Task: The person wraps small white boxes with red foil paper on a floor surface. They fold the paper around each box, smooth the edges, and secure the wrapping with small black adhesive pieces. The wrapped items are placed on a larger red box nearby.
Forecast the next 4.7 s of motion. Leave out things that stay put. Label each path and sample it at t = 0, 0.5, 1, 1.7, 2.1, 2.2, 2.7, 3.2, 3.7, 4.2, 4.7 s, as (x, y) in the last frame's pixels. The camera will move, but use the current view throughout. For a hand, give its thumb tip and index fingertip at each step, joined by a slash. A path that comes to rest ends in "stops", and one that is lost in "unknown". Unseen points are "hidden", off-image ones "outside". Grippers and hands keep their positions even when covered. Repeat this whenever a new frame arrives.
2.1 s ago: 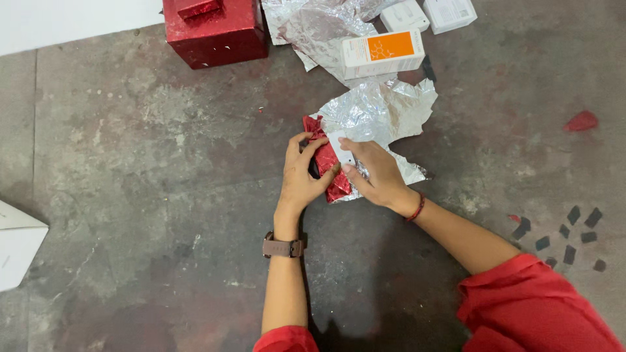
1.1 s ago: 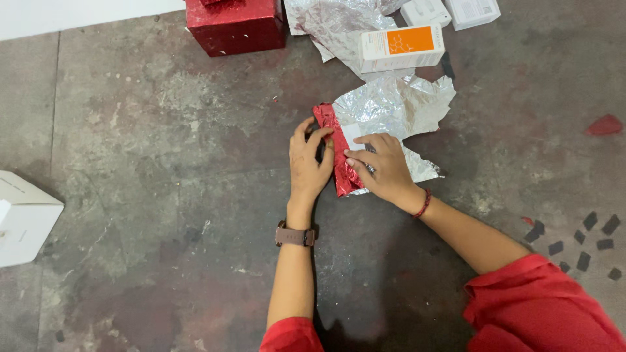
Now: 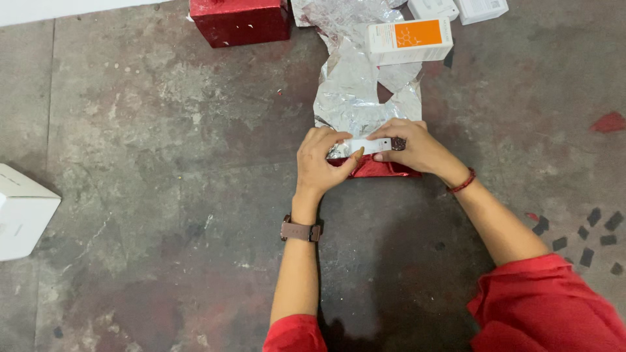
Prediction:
left hand: (361, 153)/(349, 141) (356, 154)/(347, 142) (344, 143)/(333, 129) (368, 159)/(364, 141) (368, 159)/(363, 142) (368, 159)/(363, 142) (368, 160)/(363, 143) (369, 160)/(366, 142) (342, 133)/(340, 127) (377, 156)/(371, 159) (378, 168)/(369, 156)
right hand: (377, 160)/(370, 141) (376, 160)/(369, 140) (375, 160)/(367, 141) (374, 160)/(377, 139) (404, 159)/(397, 146) (406, 158)/(401, 150) (410, 159)/(407, 155) (382, 162)/(377, 140) (379, 159)/(373, 140) stops

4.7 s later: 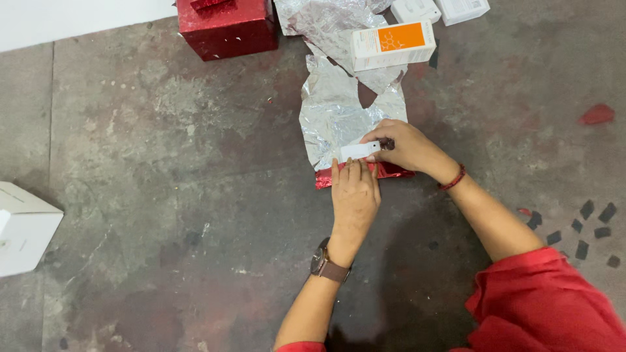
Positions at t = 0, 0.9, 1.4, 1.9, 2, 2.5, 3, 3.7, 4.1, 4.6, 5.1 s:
red foil wrapping sheet with silver back: (353, 125) (348, 131) (357, 145) (361, 146) (361, 143) (363, 141) (355, 159) (351, 169) (348, 167) (349, 157) (358, 155)
left hand: (371, 171)/(363, 160) (372, 168)/(364, 162) (372, 169)/(368, 166) (374, 167)/(369, 161) (372, 166)/(367, 157) (371, 155)/(310, 110) (342, 195)/(345, 186) (305, 163)/(317, 147) (305, 157)/(303, 143) (353, 183)/(356, 166) (355, 181)/(359, 166)
right hand: (372, 160)/(363, 142) (368, 123)/(374, 118) (382, 168)/(380, 163) (385, 175)/(382, 162) (384, 172)/(382, 160) (378, 171)/(380, 158) (378, 172)/(376, 145) (379, 171)/(373, 170) (380, 170)/(372, 169) (377, 176)/(371, 163) (398, 163)/(398, 149)

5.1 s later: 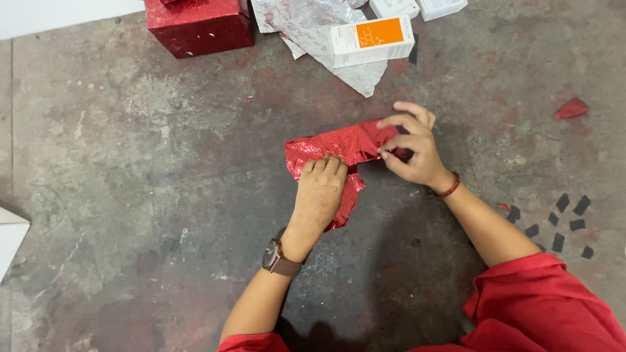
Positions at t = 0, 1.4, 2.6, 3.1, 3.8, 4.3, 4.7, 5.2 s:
red foil wrapping sheet with silver back: (339, 151) (346, 153) (356, 162) (354, 159) (345, 153) (345, 150) (351, 158) (357, 166)
left hand: (337, 178)/(341, 162) (349, 176)/(342, 148) (354, 179)/(352, 156) (352, 180)/(347, 160) (354, 181)/(342, 187) (352, 182)/(342, 161) (338, 174)/(343, 161) (347, 176)/(349, 163)
right hand: (380, 158)/(380, 144) (364, 161)/(364, 152) (371, 140)/(369, 143) (366, 145)/(369, 128) (363, 176)/(356, 161) (364, 170)/(358, 156) (367, 169)/(362, 157) (371, 167)/(365, 160)

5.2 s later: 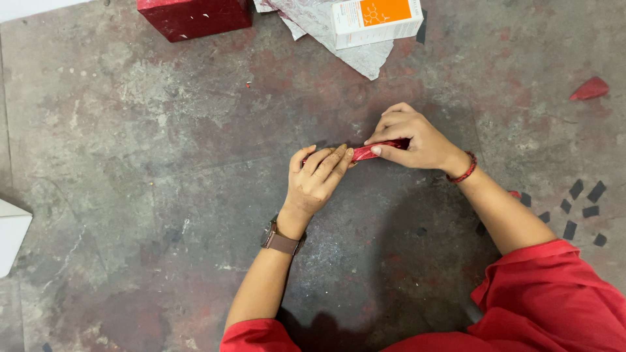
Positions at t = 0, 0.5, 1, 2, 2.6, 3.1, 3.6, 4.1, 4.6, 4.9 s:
red foil wrapping sheet with silver back: (360, 153) (358, 150) (358, 148) (361, 151) (360, 148) (358, 147) (356, 143) (355, 132) stops
left hand: (350, 162)/(351, 150) (353, 164)/(345, 156) (340, 156)/(321, 125) (345, 149)/(345, 144) (355, 157)/(352, 146) (348, 158)/(348, 152) (356, 156)/(346, 137) (350, 158)/(336, 120) stops
right hand: (375, 153)/(368, 146) (377, 148)/(373, 143) (376, 148)/(371, 143) (372, 152)/(366, 147) (372, 149)/(366, 145) (372, 145)/(369, 142) (371, 129)/(372, 132) (373, 120)/(373, 106) (362, 127)/(352, 105) (343, 117)/(334, 112)

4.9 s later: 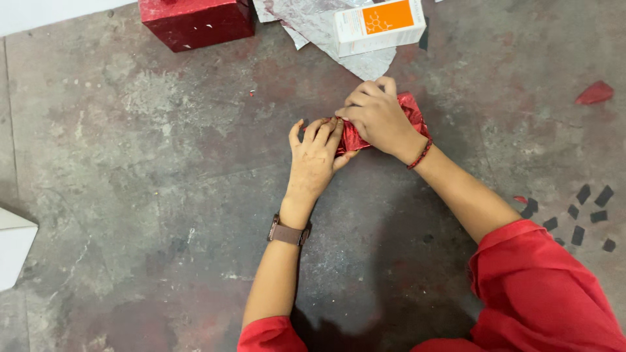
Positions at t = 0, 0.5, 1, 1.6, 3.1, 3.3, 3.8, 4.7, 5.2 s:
red foil wrapping sheet with silver back: (360, 131) (364, 133) (365, 130) (366, 130) (384, 124) (384, 125) (387, 125) (376, 128) (370, 133)
small black adhesive piece: (532, 204) (532, 204) (532, 204) (532, 204) (532, 204) (537, 205) (544, 195) (418, 145) (351, 118)
tiny red foil scrap: (520, 198) (520, 198) (520, 198) (520, 198) (520, 198) (525, 194) (537, 183) hidden hidden
right hand: (349, 116)/(340, 112) (357, 128)/(343, 118) (355, 126)/(345, 116) (358, 127)/(348, 118) (543, 207)/(546, 201) (545, 202)/(546, 195) (548, 199)/(552, 189) (428, 144)/(421, 134) (361, 117)/(355, 112)

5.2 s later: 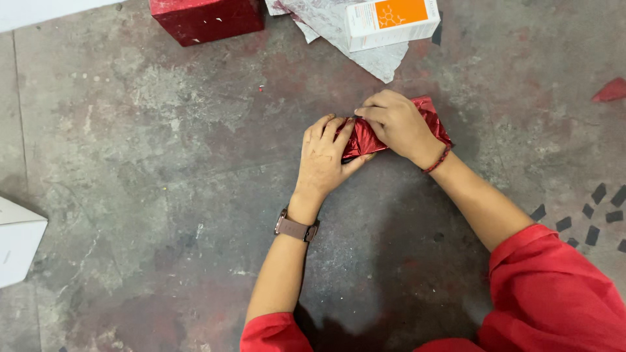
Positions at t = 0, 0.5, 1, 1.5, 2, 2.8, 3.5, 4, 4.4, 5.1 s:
red foil wrapping sheet with silver back: (376, 133) (376, 133) (378, 132) (373, 133) (373, 132) (360, 110) (352, 115) (368, 115) (366, 119) (363, 129)
small black adhesive piece: (356, 118) (356, 120) (356, 122) (357, 123) (359, 122) (368, 94) hidden hidden hidden hidden
left hand: (369, 155)/(351, 122) (369, 154)/(350, 119) (371, 154)/(352, 118) (369, 155)/(349, 120) (369, 155)/(351, 121) (346, 132)/(304, 101) (339, 114)/(337, 105) (359, 124)/(355, 113) (362, 117)/(358, 111) (352, 123)/(349, 107)
right hand: (366, 117)/(360, 112) (367, 130)/(358, 117) (369, 136)/(358, 117) (376, 126)/(364, 118) (373, 124)/(369, 127) (362, 140)/(377, 93) (367, 144)/(387, 86) (385, 111)/(380, 101) (377, 112)/(373, 104) (376, 122)/(370, 112)

